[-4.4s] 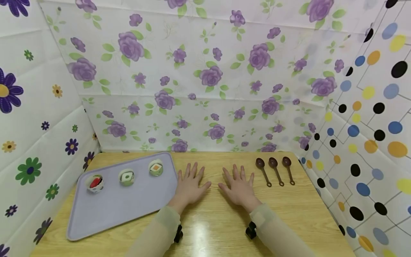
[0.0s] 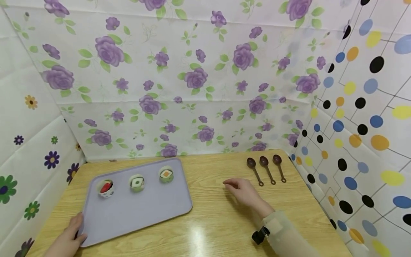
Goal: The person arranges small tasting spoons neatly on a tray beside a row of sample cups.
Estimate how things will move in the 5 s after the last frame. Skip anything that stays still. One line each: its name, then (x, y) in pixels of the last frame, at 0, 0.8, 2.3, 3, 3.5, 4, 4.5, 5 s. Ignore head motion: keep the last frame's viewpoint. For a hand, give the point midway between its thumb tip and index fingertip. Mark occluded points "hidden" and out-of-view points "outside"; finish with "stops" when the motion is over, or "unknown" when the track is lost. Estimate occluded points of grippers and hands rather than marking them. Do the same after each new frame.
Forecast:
lavender plastic tray: hidden (164, 190) (184, 183) stops
right hand: (221, 182) (218, 182) (223, 185) (224, 183) (225, 182) (234, 176) (250, 169) (255, 170)

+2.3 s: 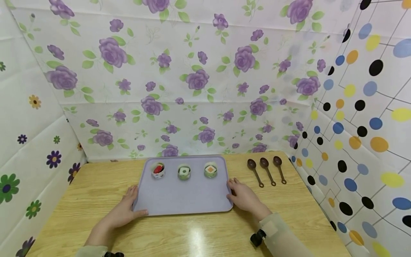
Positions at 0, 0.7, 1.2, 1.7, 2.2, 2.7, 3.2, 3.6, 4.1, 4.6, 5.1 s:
right hand: (224, 186) (225, 184) (225, 183) (235, 177) (251, 170) (255, 171) (254, 172) (253, 172) (253, 173) stops

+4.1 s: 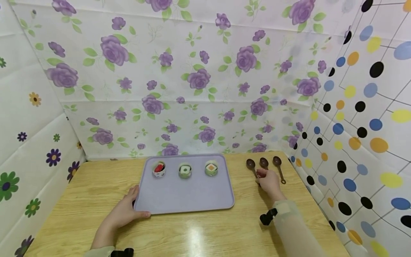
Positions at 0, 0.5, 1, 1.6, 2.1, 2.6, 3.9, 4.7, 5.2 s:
small brown spoon: (255, 172) (255, 172) (254, 173) (256, 174) (254, 173) (250, 171) (219, 175) (203, 178) (193, 179)
right hand: (253, 173) (252, 174) (251, 175) (253, 176) (251, 175) (246, 174) (215, 179) (199, 183) (190, 184)

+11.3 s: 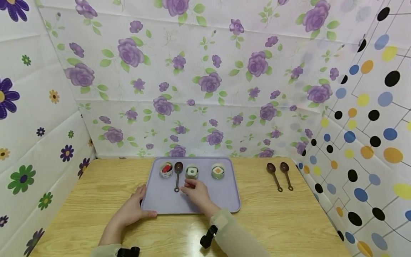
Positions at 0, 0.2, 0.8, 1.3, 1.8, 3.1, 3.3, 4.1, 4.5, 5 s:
right hand: (181, 183) (182, 183) (188, 182) (199, 181) (219, 177) (273, 174) (273, 175) (271, 178) stops

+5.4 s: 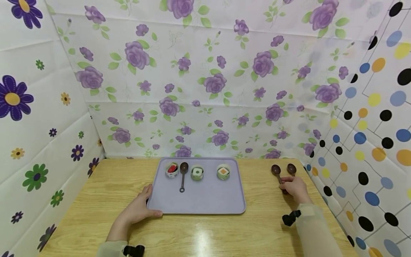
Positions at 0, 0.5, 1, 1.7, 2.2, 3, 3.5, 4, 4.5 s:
small brown spoon: (279, 178) (280, 180) (280, 180) (274, 180) (264, 175) (246, 174) (233, 176) (220, 181) (213, 178)
right hand: (276, 181) (276, 181) (276, 181) (271, 181) (260, 178) (242, 178) (230, 180) (218, 184) (210, 181)

